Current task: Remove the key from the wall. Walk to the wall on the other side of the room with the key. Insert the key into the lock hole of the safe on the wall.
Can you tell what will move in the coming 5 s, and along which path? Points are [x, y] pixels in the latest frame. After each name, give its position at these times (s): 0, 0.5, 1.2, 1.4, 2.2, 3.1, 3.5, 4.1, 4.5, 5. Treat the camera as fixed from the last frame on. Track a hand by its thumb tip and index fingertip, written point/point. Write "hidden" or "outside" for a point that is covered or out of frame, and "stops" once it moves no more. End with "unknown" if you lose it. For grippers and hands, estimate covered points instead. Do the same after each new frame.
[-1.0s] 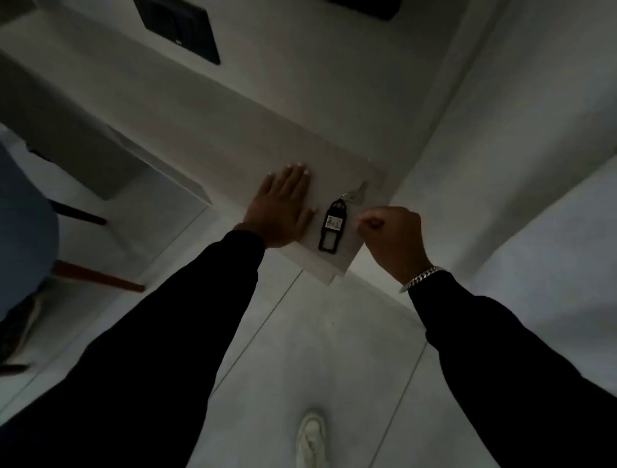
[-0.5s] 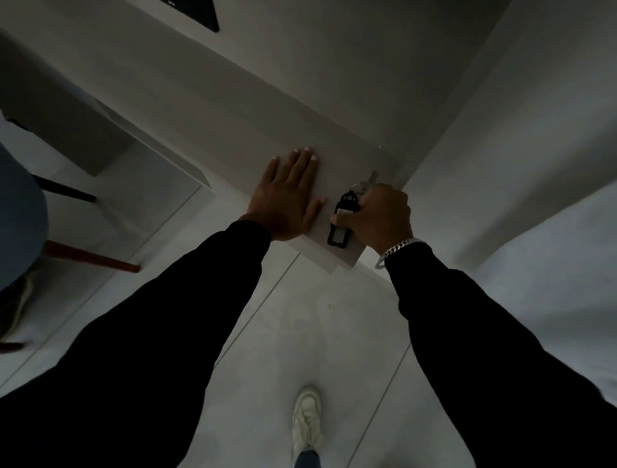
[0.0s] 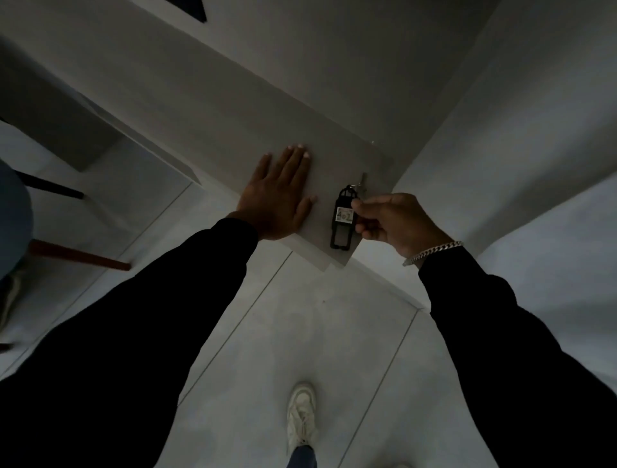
key with black fob and white label: [344, 215] [407, 228] outside hidden hidden hidden hidden hidden hidden hidden
left hand: [312, 194]/[301, 154] [344, 222]/[336, 183] outside outside unknown
right hand: [351, 206]/[352, 210] [421, 218]/[415, 216] outside unknown

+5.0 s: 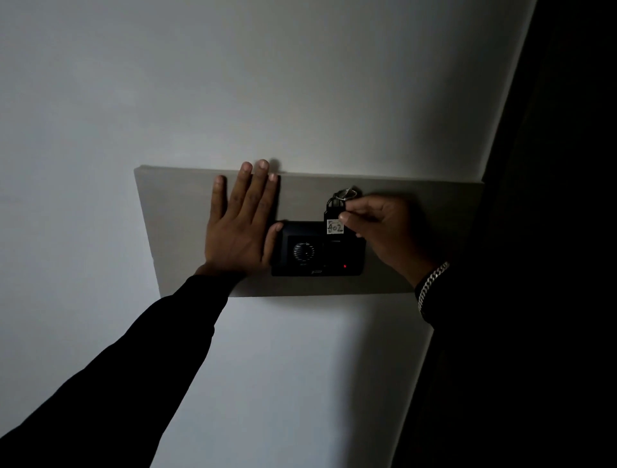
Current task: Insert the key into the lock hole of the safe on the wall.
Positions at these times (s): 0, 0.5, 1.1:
right hand: [345, 216]/[347, 208] [352, 209]/[346, 190] [351, 206]/[339, 198]

